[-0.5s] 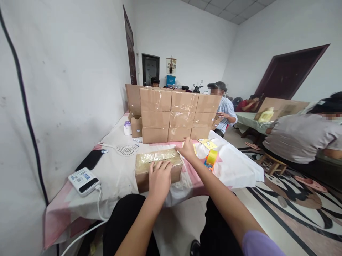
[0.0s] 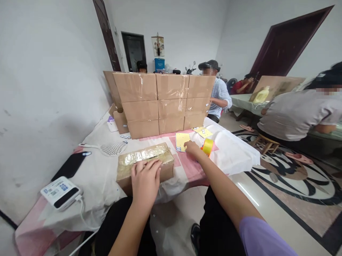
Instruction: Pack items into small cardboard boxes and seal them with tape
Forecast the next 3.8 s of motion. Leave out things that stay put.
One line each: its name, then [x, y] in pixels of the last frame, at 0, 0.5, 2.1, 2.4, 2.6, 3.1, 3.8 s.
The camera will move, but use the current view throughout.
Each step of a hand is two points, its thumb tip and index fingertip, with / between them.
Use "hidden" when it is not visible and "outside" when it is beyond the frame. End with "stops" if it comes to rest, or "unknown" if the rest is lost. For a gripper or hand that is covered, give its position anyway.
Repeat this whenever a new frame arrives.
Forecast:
small white label sticker: hidden hidden [183, 151] [184, 150] [184, 152] [184, 154] [177, 161]
left hand: [158, 168]/[162, 162] [160, 168]/[162, 163] [172, 167]/[172, 161] [176, 169]/[175, 163] [178, 170]/[178, 164] [180, 170]/[180, 165] [186, 176]/[189, 173]
right hand: [189, 151]/[184, 148] [185, 151]/[186, 150] [186, 151]/[187, 149] [187, 154]/[187, 151] [187, 156]/[187, 151] [185, 156]/[185, 153] [182, 166]/[180, 161]

